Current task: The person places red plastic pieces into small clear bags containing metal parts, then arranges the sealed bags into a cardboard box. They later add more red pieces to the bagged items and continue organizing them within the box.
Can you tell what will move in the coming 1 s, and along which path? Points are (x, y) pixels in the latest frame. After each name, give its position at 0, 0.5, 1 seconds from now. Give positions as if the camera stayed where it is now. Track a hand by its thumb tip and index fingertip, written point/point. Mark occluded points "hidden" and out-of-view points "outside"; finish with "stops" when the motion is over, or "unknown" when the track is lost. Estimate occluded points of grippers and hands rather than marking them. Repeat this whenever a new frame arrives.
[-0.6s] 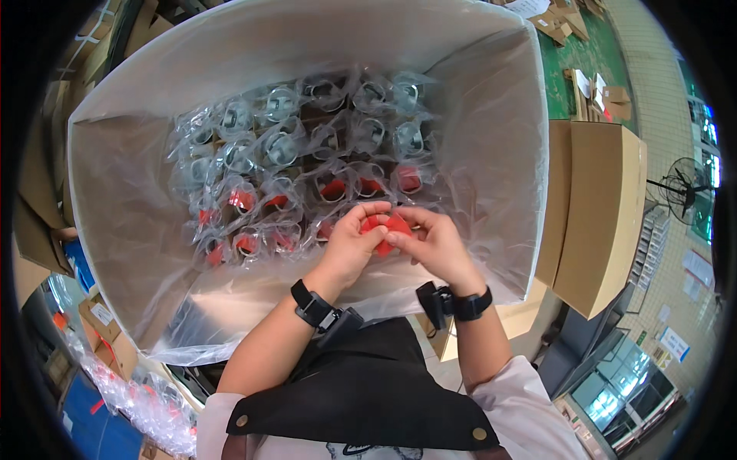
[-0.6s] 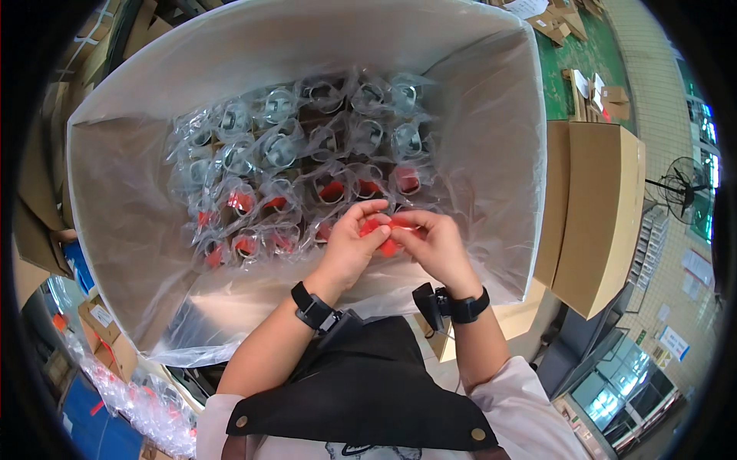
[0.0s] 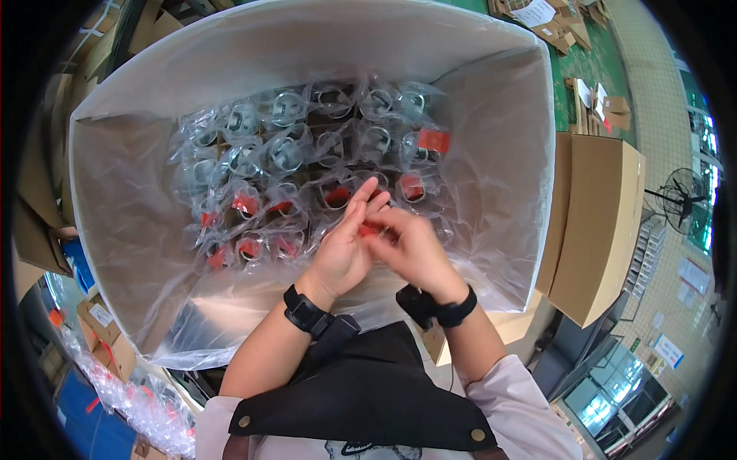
red plastic piece: (434, 140) (425, 138) (420, 158)
left hand: (356, 201)/(373, 184) (344, 223)/(354, 214) (345, 235)/(354, 230)
right hand: (370, 242)/(366, 218) (432, 136)/(431, 131) (419, 142)/(419, 149)

